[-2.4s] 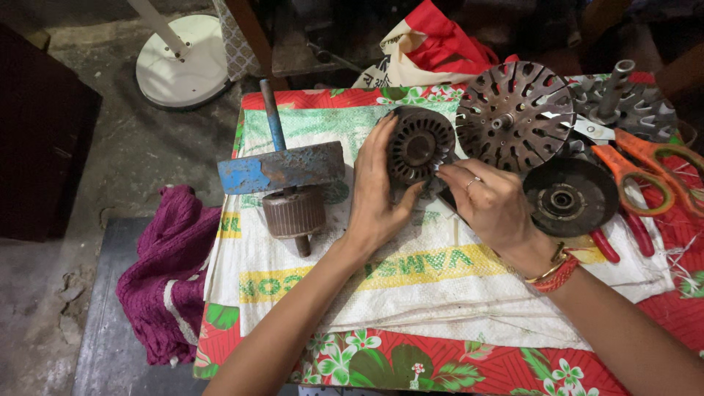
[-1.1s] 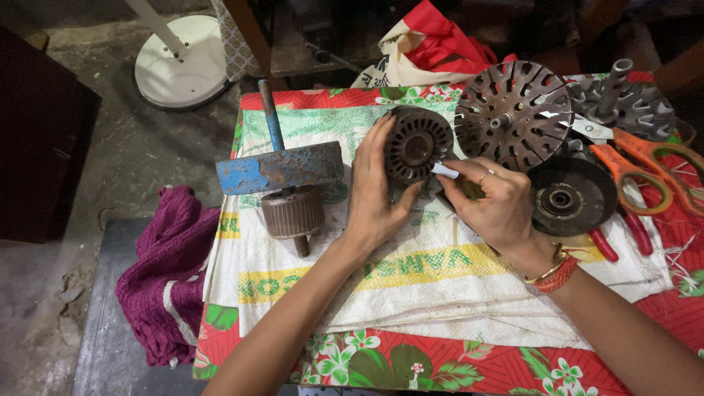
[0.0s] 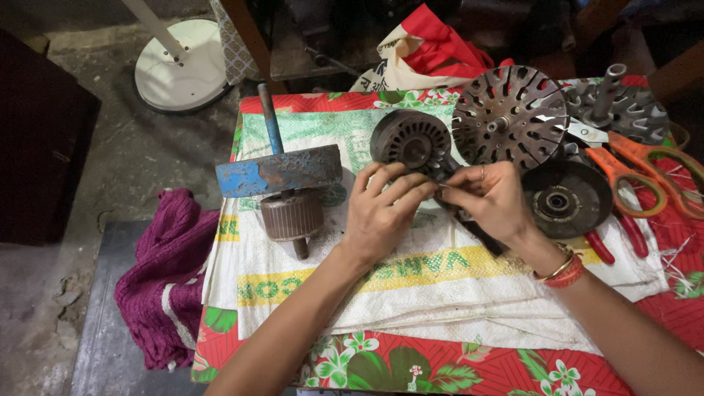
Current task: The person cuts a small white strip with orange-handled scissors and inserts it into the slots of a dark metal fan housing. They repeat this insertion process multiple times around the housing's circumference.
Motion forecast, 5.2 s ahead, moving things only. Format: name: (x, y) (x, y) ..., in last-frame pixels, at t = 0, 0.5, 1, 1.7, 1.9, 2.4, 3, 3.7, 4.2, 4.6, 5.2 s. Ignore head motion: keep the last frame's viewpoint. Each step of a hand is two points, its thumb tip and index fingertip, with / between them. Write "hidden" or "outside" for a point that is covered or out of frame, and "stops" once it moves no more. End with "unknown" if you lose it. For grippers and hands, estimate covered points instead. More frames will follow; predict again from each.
small white strip: (439, 186) (437, 183) (438, 186) (437, 173) (434, 173) (438, 178) (435, 172) (433, 170) (436, 171) (436, 172) hidden
left hand: (416, 200)/(429, 184) (410, 202)/(425, 177) (410, 196)/(422, 179) (420, 190)/(379, 126) (418, 191)/(382, 125) (419, 192)/(384, 125) stops
right hand: (445, 192)/(442, 190) (441, 195)/(436, 182) (438, 193)/(434, 182) (442, 174)/(445, 168) (438, 176)/(440, 169) (434, 182)/(439, 170) (444, 182)/(445, 175) (440, 181)/(436, 170) (446, 177)/(454, 145) (446, 177)/(455, 145) (440, 182)/(446, 165)

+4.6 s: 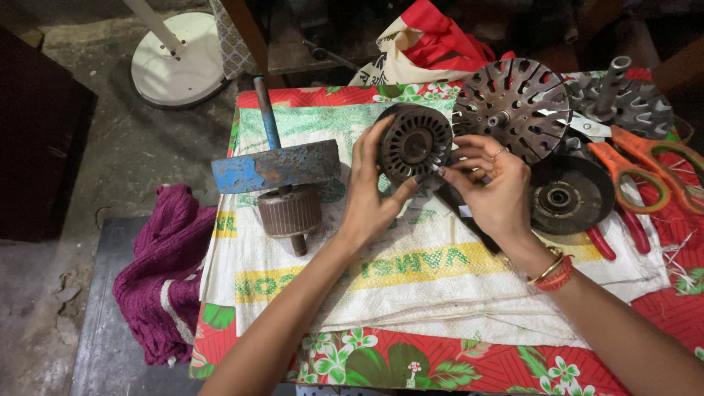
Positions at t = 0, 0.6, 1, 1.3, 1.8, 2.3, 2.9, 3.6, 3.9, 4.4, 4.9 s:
left hand: (418, 183)/(388, 117) (416, 182)/(386, 117) (412, 174)/(376, 114) (433, 198)/(435, 153) (410, 193)/(423, 176) (418, 195)/(426, 172) (411, 193)/(424, 179) stops
right hand: (445, 172)/(455, 140) (440, 178)/(446, 160) (428, 208)/(426, 199) (447, 180)/(439, 172) (445, 187)/(435, 176) (448, 181)/(440, 174) (443, 191)/(435, 173) (445, 186)/(437, 178) (448, 183)/(438, 175) (442, 190)/(433, 175) (441, 187)/(434, 177)

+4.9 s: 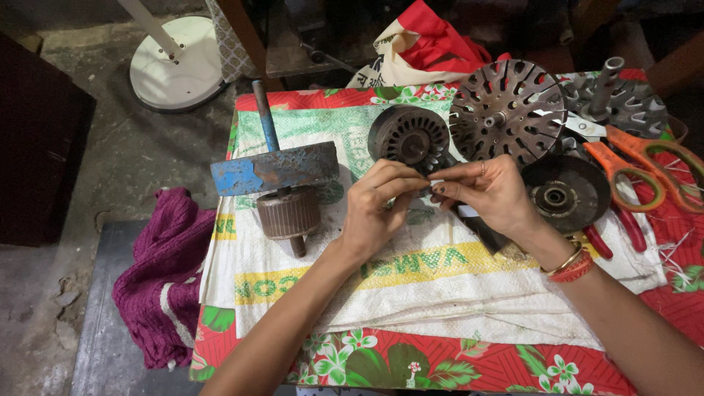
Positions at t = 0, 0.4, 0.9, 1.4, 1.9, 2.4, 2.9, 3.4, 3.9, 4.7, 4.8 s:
small white strip: (435, 183) (437, 181) (433, 184) (433, 183) (426, 179) (431, 178) (432, 167) stops
left hand: (408, 193)/(423, 181) (408, 195)/(425, 183) (409, 195)/(423, 183) (414, 195)/(426, 183) (417, 187)/(415, 158) (410, 185)/(393, 187) (409, 183)/(390, 125) stops
right hand: (440, 187)/(433, 178) (443, 188)/(435, 177) (442, 187)/(434, 181) (445, 185)/(438, 180) (444, 182)/(438, 177) (439, 181)/(433, 176) (441, 172)/(442, 165) (428, 176)/(433, 169) (438, 174)/(433, 161) stops

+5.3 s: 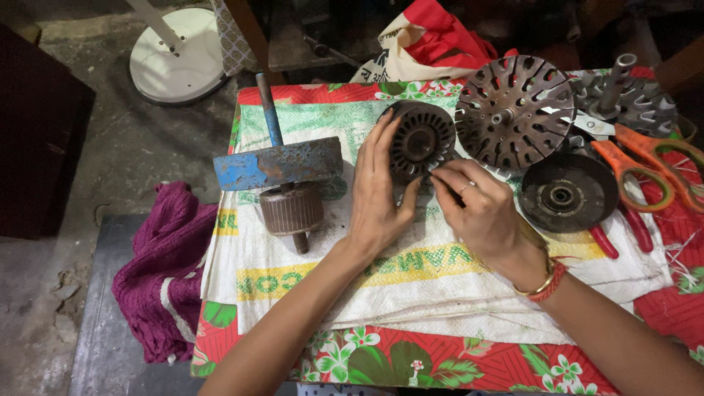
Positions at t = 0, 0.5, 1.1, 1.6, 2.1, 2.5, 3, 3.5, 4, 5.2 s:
left hand: (415, 184)/(393, 117) (416, 184)/(394, 117) (416, 184)/(393, 117) (419, 178)/(392, 116) (418, 176)/(393, 115) (417, 173)/(392, 114) (415, 174)/(394, 114) (413, 178)/(392, 115) (418, 177)/(392, 114) (415, 167)/(389, 114)

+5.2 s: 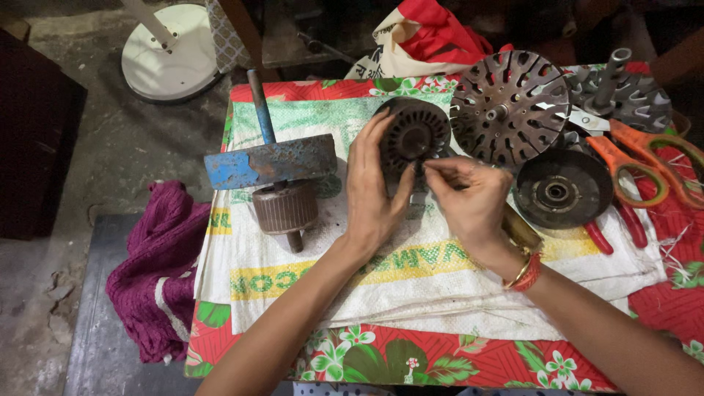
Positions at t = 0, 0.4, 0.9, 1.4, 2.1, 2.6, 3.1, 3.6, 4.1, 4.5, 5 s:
left hand: (410, 166)/(384, 113) (410, 168)/(387, 114) (409, 169)/(387, 115) (411, 174)/(388, 115) (417, 185)/(422, 145) (416, 188)/(425, 169) (402, 182)/(416, 166) (401, 189)/(416, 169) (421, 187)/(415, 152) (415, 184)/(398, 128) (413, 183)/(398, 128)
right hand: (430, 168)/(429, 159) (432, 173)/(433, 153) (436, 181)/(429, 168) (436, 182)/(433, 172) (442, 177)/(441, 167) (442, 179)/(440, 170) (436, 185)/(431, 165) (432, 181)/(432, 169) (439, 170)/(440, 163) (427, 169)/(432, 170) (425, 174)/(435, 165)

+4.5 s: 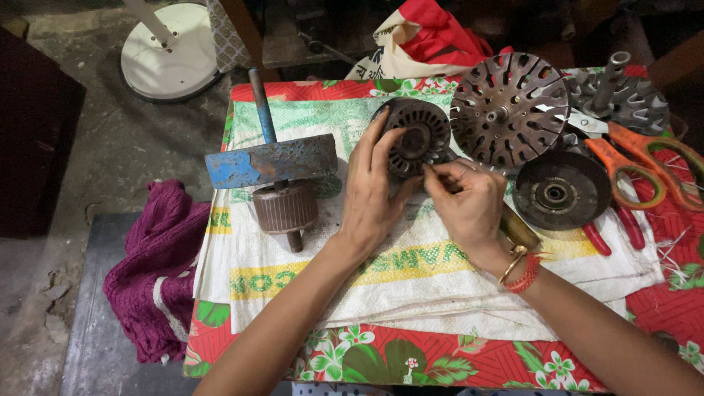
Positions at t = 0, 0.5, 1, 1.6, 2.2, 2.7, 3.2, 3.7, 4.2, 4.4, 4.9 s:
left hand: (415, 183)/(399, 128) (413, 183)/(399, 128) (418, 178)/(390, 121) (414, 182)/(384, 113) (416, 183)/(386, 112) (416, 183)/(386, 113) (416, 181)/(386, 112) (423, 193)/(422, 146) (410, 195)/(430, 174) (401, 189)/(416, 169) (415, 192)/(425, 168)
right hand: (428, 169)/(433, 170) (426, 174)/(436, 165) (437, 181)/(437, 173) (432, 178)/(432, 170) (438, 174)/(434, 163) (439, 169)/(443, 163) (431, 182)/(437, 175) (441, 189)/(438, 183) (444, 180)/(436, 169) (440, 186)/(432, 172) (446, 180)/(437, 170)

